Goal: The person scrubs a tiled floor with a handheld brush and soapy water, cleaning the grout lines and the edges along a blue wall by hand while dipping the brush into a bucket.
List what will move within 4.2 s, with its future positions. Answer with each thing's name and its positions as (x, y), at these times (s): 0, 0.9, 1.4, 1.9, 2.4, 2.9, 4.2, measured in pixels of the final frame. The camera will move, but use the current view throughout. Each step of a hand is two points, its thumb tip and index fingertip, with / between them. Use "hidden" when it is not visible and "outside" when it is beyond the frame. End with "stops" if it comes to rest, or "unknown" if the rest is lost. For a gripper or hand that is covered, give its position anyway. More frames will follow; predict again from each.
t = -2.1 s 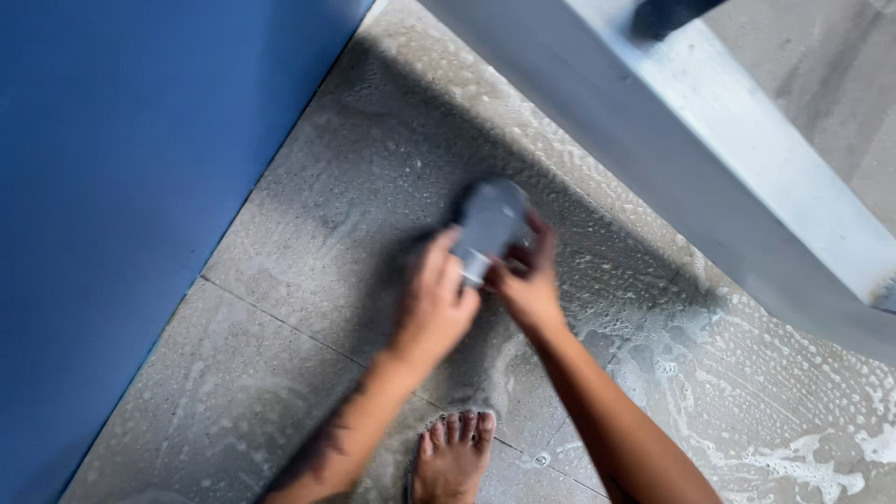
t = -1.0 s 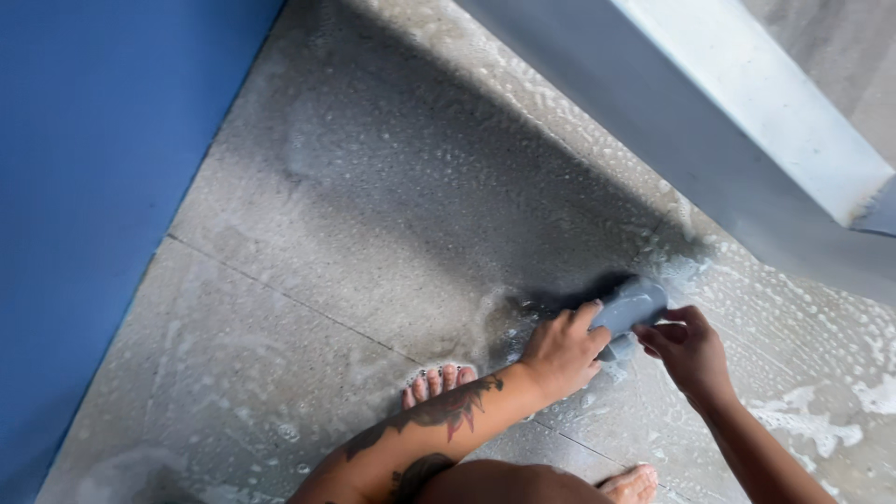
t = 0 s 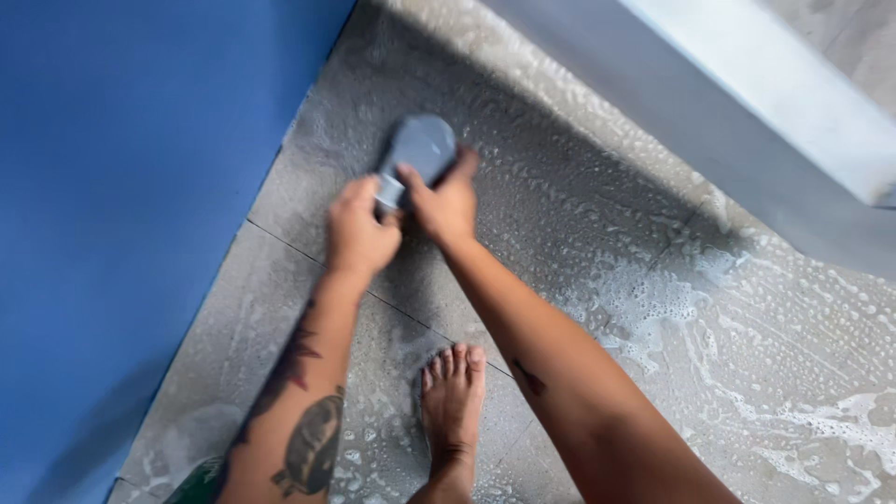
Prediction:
gray scrub brush: (416, 158) (519, 222) (541, 247) (549, 259) (557, 265) (393, 187) (421, 214)
left hand: (395, 219)/(386, 197) (511, 275)/(501, 241) (527, 311)/(519, 262) (537, 328)/(531, 239) (553, 343)/(528, 246) (357, 227)/(367, 206) (393, 251)/(392, 219)
right hand: (410, 175)/(459, 158) (509, 255)/(540, 234) (535, 272)/(559, 257) (540, 286)/(564, 267) (550, 288)/(575, 273) (387, 202)/(425, 196) (413, 236)/(432, 232)

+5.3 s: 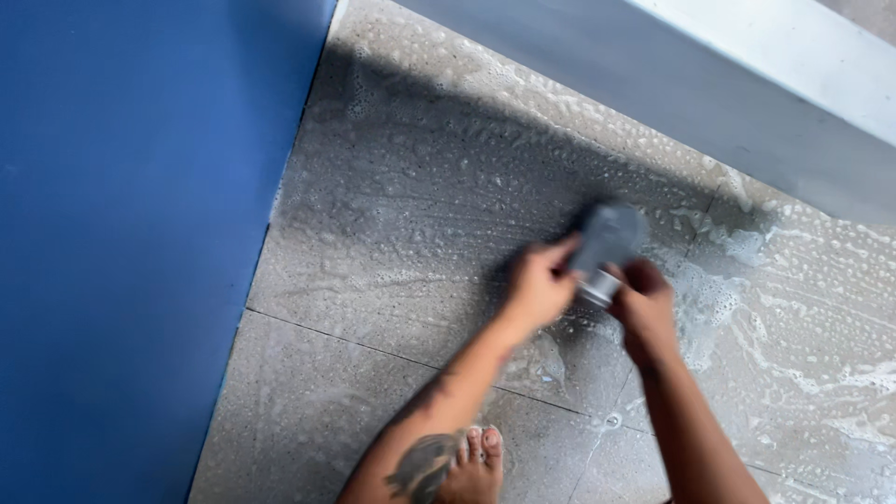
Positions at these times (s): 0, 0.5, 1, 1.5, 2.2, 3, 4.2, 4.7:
gray scrub brush: (606, 249) (336, 132) (725, 212) (491, 92) (634, 194) (365, 126) (492, 239) (391, 216)
left hand: (583, 284)/(586, 245) (333, 178)/(316, 140) (703, 219)/(719, 188) (485, 116)/(481, 81) (601, 226)/(618, 198) (350, 185)/(339, 141) (465, 276)/(457, 249) (391, 264)/(361, 232)
right hand: (608, 273)/(615, 279) (349, 145)/(372, 141) (706, 244)/(753, 216) (518, 116)/(528, 87) (610, 236)/(669, 194) (378, 163)/(396, 153) (480, 258)/(514, 236) (396, 236)/(428, 226)

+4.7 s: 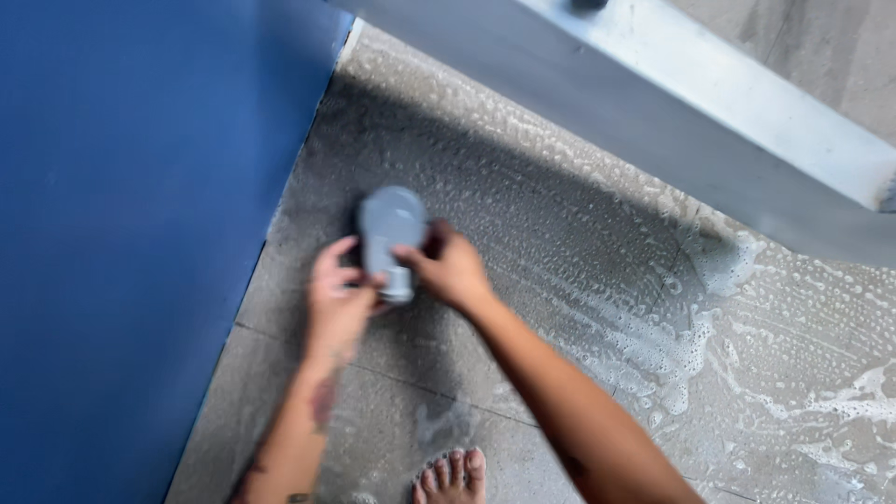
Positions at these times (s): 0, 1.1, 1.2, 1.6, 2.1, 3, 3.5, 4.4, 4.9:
gray scrub brush: (391, 239) (302, 274) (274, 266) (496, 333) (640, 388) (554, 402) (260, 307) (545, 341) (324, 221)
left hand: (388, 286)/(360, 253) (273, 339)/(265, 318) (260, 341)/(240, 313) (495, 411)/(485, 388) (598, 449)/(615, 445) (530, 469)/(523, 447) (271, 378)/(236, 344) (521, 395)/(525, 366) (332, 289)/(301, 260)
right hand: (397, 259)/(425, 250) (302, 296)/(327, 284) (278, 285)/(305, 277) (502, 352)/(513, 335) (641, 422)/(656, 397) (554, 419)/(585, 374) (266, 331)/(294, 271) (548, 358)/(579, 310) (327, 238)/(366, 184)

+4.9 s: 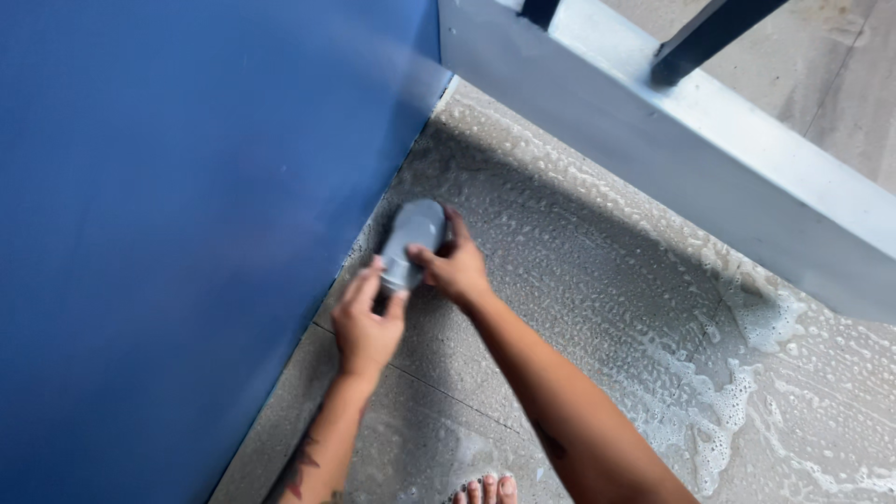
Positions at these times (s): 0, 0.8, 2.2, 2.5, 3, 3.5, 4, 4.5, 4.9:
gray scrub brush: (412, 242) (614, 332) (447, 191) (447, 191) (447, 191) (447, 191) (447, 191) (449, 182) (438, 150)
left hand: (409, 303)/(390, 272) (587, 380)/(592, 368) (540, 456)/(542, 400) (543, 470)/(548, 424) (547, 472)/(553, 426) (553, 454)/(568, 403) (454, 260)/(418, 184) (435, 235)/(427, 189) (439, 207)/(424, 173)
right hand: (413, 256)/(447, 215) (617, 350)/(624, 334) (653, 462)/(653, 447) (706, 472)/(688, 470) (709, 474)/(699, 462) (695, 465)/(693, 449) (700, 341)/(699, 329) (443, 215)/(462, 209) (444, 178)/(459, 168)

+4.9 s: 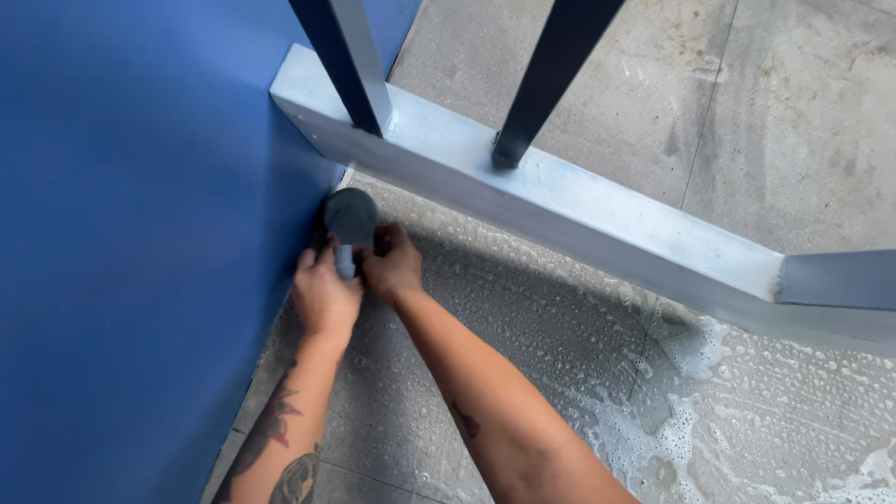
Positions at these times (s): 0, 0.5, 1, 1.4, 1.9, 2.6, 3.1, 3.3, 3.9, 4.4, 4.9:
gray scrub brush: (349, 227) (664, 322) (395, 205) (475, 240) (551, 290) (503, 309) (588, 381) (538, 387) (497, 400) stops
left hand: (360, 280)/(341, 249) (645, 365)/(649, 312) (405, 252)/(394, 214) (472, 289)/(469, 255) (536, 334)/(540, 305) (499, 372)/(491, 337) (559, 418)/(564, 376) (509, 431)/(516, 384) (469, 438)/(473, 394) (460, 438)/(469, 393) (458, 437)/(468, 394)
right hand: (361, 252)/(378, 238) (651, 363)/(687, 336) (422, 235)/(430, 202) (485, 272)/(521, 239) (547, 332)/(585, 306) (502, 338)/(535, 315) (716, 480)/(726, 434) outside unknown

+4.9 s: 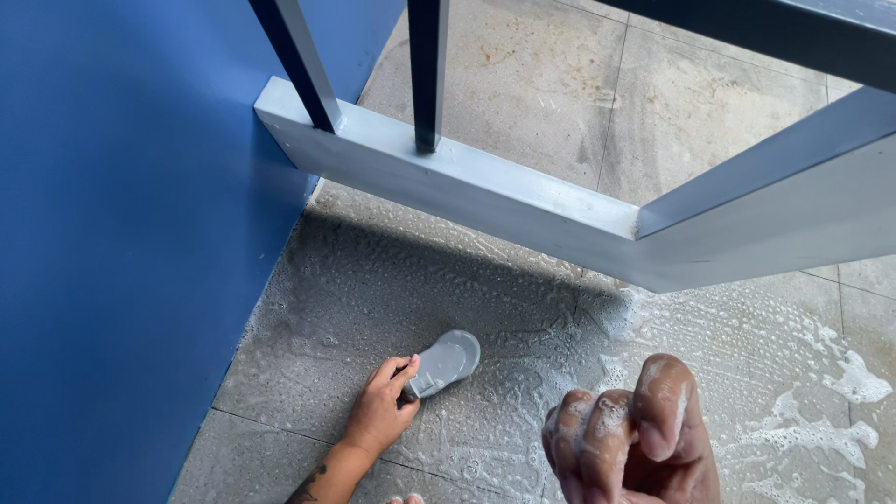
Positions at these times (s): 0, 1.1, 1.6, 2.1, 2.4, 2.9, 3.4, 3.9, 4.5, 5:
gray scrub brush: (440, 364) (415, 342) (292, 316) (543, 394) (408, 364) (307, 326) (476, 352) (464, 367) (487, 401) (275, 335)
left hand: (414, 407)/(419, 366) (407, 394)/(393, 343) (295, 364)/(278, 331) (525, 425)/(521, 398) (387, 395)/(384, 387) (305, 372)/(286, 361) (466, 399)/(455, 363) (476, 397)/(452, 357) (486, 433)/(461, 405) (300, 361)/(255, 356)
right hand: outside/(658, 459) (414, 366)/(446, 348) (295, 337)/(329, 314) (549, 419)/(564, 404) (402, 382)/(429, 359) (309, 354)/(338, 340) (493, 374)/(507, 312) (474, 391)/(457, 344) (500, 423)/(504, 351) (508, 430)/(503, 384)

